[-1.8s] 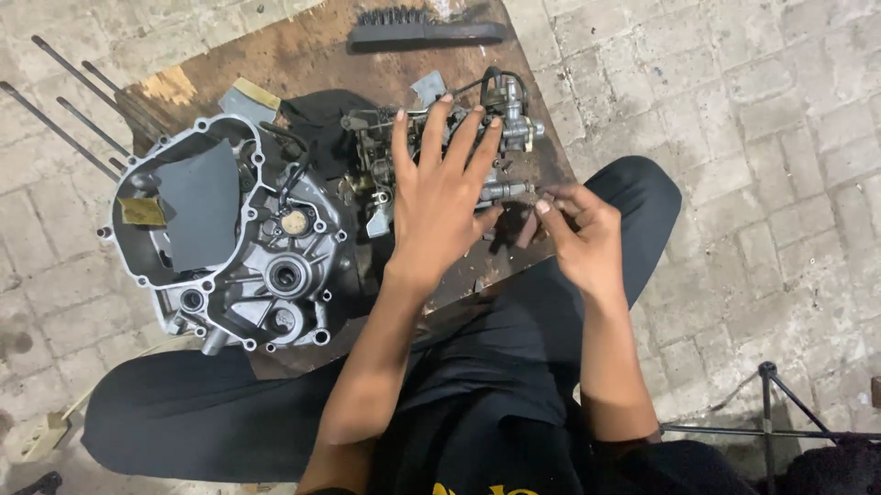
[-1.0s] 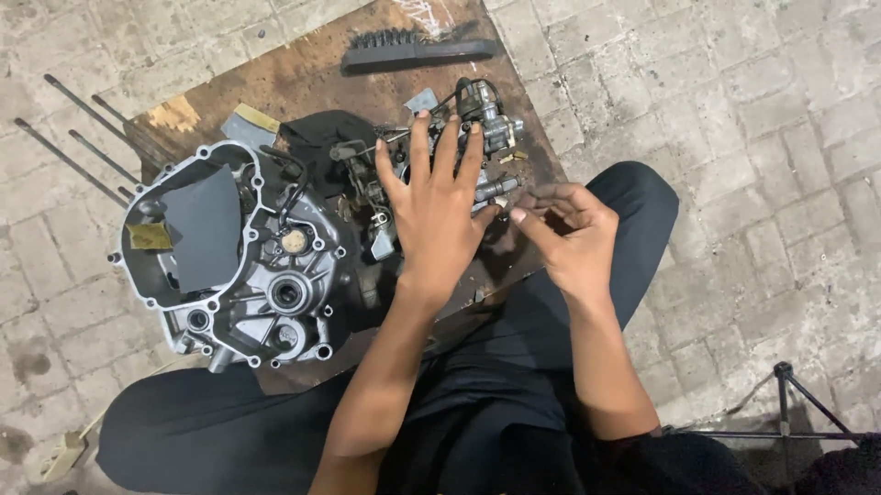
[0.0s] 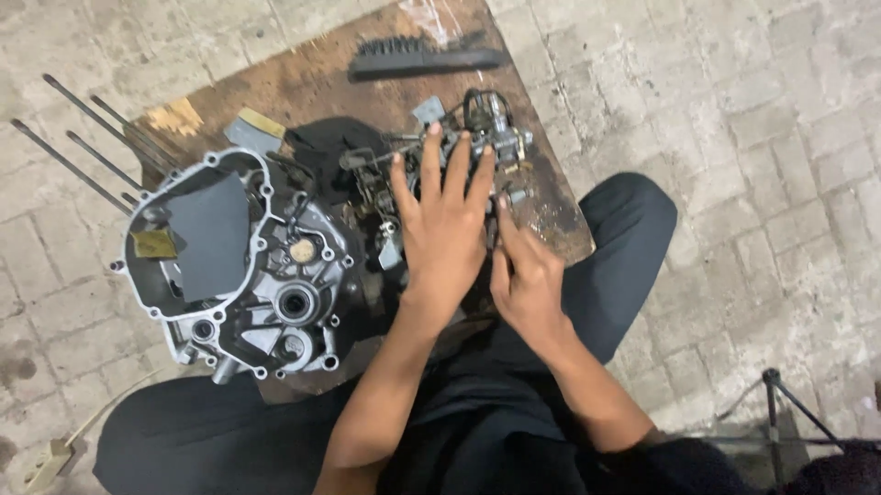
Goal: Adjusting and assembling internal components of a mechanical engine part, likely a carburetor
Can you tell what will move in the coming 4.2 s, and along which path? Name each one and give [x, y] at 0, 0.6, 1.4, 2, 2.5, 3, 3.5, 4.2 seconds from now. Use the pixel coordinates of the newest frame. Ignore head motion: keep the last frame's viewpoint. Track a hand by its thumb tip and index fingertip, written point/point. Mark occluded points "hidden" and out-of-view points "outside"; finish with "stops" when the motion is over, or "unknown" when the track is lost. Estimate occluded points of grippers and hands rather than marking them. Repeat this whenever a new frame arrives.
folded reddish-brown sandpaper: [496, 220] [494, 214] [498, 229] [527, 226] [496, 226] stops
left hand: [472, 204]/[491, 151] [466, 204]/[491, 155] [468, 220]/[493, 163] [478, 228]/[490, 161] [473, 227]/[490, 163] [473, 228]/[487, 162] stops
right hand: [506, 237]/[499, 198] [506, 224]/[492, 188] [511, 246]/[501, 209] [530, 247]/[543, 204] [510, 242]/[499, 207] [508, 228]/[489, 201] [513, 246]/[494, 203] [517, 234]/[495, 201]

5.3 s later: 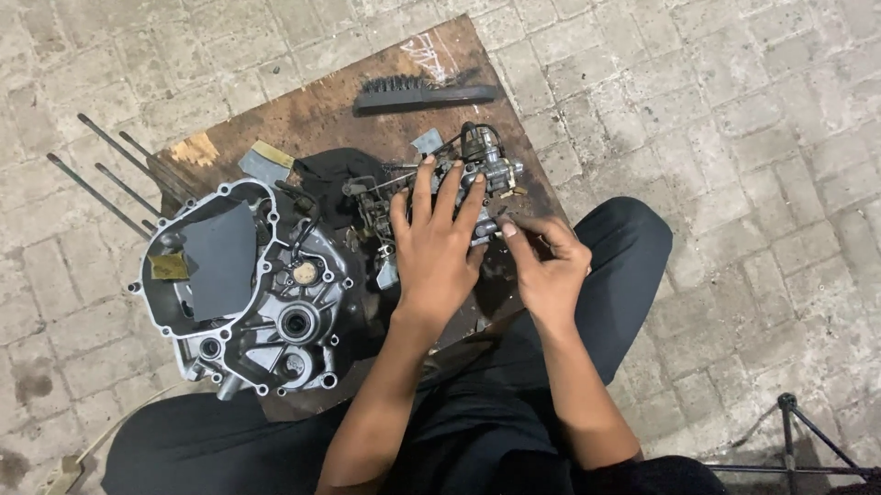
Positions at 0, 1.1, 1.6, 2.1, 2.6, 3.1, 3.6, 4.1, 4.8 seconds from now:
right hand: [503, 227]/[511, 227] [496, 223]/[509, 214] [497, 229]/[511, 216] [495, 211]/[509, 207] [502, 227]/[516, 207] [498, 229]/[505, 220] [503, 216]/[506, 222] [512, 218]/[513, 221] [513, 213]/[515, 209]

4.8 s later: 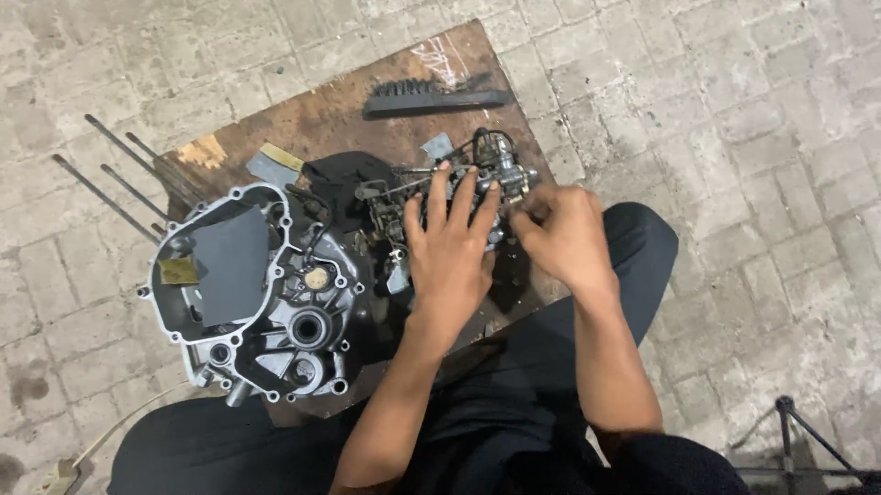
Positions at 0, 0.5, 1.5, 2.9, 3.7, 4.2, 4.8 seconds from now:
folded reddish-brown sandpaper: [523, 213] [524, 217] [533, 239] [514, 224] [510, 229] [514, 216] [516, 213]
left hand: [485, 253]/[495, 190] [486, 251]/[496, 188] [487, 252]/[494, 189] [481, 239]/[489, 173] [476, 242]/[490, 176] [476, 245]/[491, 184] [475, 246]/[488, 183]
right hand: [524, 220]/[525, 216] [529, 228]/[530, 225] [533, 239]/[530, 235] [509, 223]/[509, 228] [502, 229]/[499, 235] [505, 220]/[507, 225] [509, 216]/[508, 214]

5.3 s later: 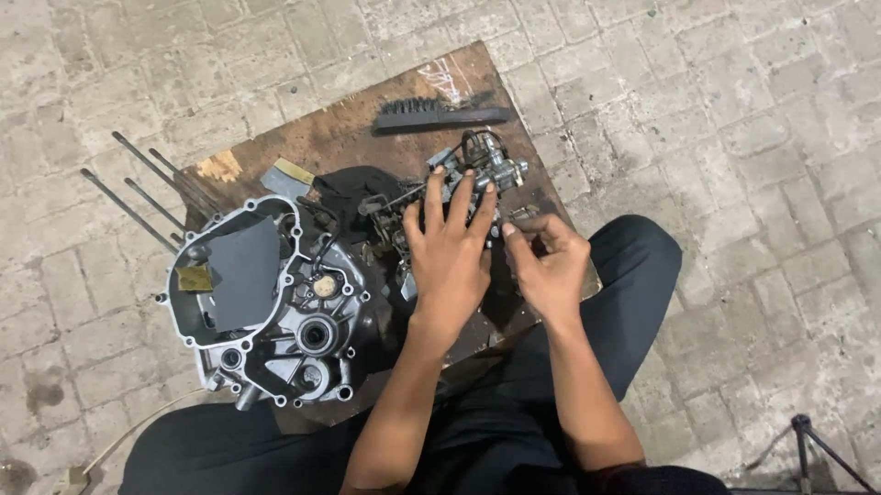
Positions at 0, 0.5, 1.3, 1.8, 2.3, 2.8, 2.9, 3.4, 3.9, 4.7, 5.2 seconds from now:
folded reddish-brown sandpaper: [519, 228] [522, 226] [523, 222] [522, 228] [523, 232] [527, 249] [528, 243] [517, 241] [522, 234] [519, 265] [511, 245]
left hand: [481, 255]/[491, 194] [480, 254]/[491, 195] [482, 253]/[490, 195] [484, 256]/[492, 199] [482, 254]/[490, 199] [481, 253]/[490, 198] [483, 253]/[490, 197] [480, 254]/[489, 198] [482, 256]/[489, 199] [482, 247]/[488, 190] [480, 241]/[484, 177]
right hand: [512, 228]/[512, 228] [517, 225]/[520, 223] [521, 216]/[518, 221] [518, 229]/[522, 231] [517, 233]/[518, 234] [524, 244]/[522, 247] [523, 240]/[523, 241] [511, 234]/[514, 242] [516, 227]/[518, 236] [517, 259]/[523, 248] [505, 237]/[511, 229]

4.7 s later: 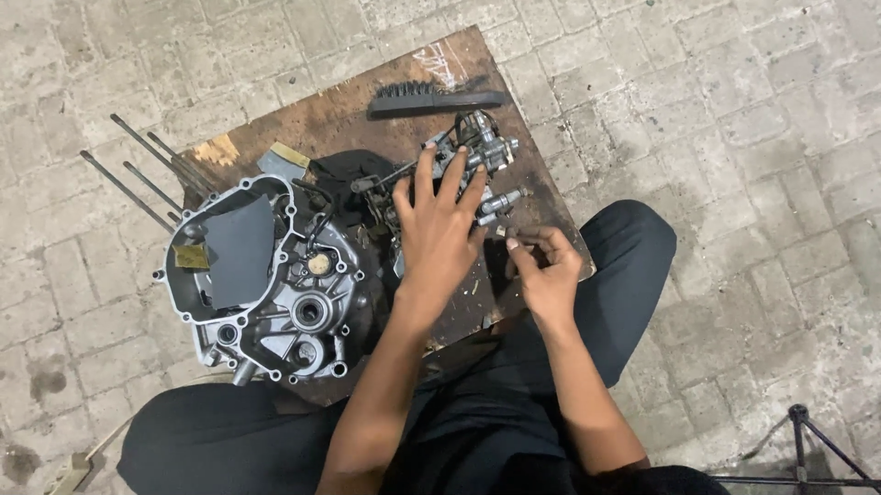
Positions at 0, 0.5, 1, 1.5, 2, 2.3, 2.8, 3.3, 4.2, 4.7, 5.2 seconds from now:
metal carburetor assembly: [443, 183] [446, 171] [453, 154] [462, 159] [458, 165] [455, 174] stops
folded reddish-brown sandpaper: [515, 249] [506, 228] [506, 222] [497, 204] [508, 207] [500, 210] [525, 217] [526, 214] [519, 212] [532, 213] [516, 228]
left hand: [478, 230]/[483, 173] [476, 223]/[479, 160] [455, 185]/[478, 120] [463, 202]/[485, 118] [453, 194]/[481, 124] [458, 210]/[482, 147] [464, 215]/[493, 160] [466, 218]/[495, 163] [463, 219]/[492, 162] [463, 220]/[491, 164] [467, 233]/[491, 168]
right hand: [513, 243]/[519, 233] [501, 220]/[506, 213] [512, 210]/[516, 215] [508, 196]/[511, 195] [520, 197]/[518, 193] [509, 200]/[514, 201] [537, 206]/[541, 210] [540, 202]/[545, 209] [532, 200]/[538, 203] [545, 203]/[550, 204] [512, 240]/[519, 233]

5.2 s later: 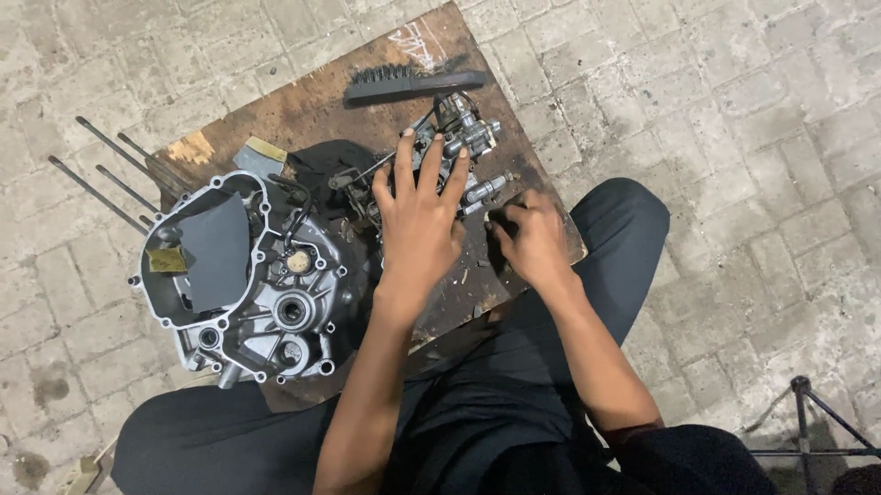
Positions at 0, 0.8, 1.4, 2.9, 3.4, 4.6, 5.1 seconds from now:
folded reddish-brown sandpaper: [501, 217] [519, 203] [517, 227] [517, 195] [517, 194] [514, 188] [513, 188]
left hand: [446, 226]/[466, 157] [448, 228]/[465, 161] [448, 229]/[466, 162] [474, 219]/[469, 163] stops
right hand: [498, 230]/[505, 222] [513, 195]/[516, 191] [507, 225]/[518, 214] [514, 192]/[532, 192] [511, 193]/[528, 190] [508, 190]/[522, 183] [508, 189]/[515, 181]

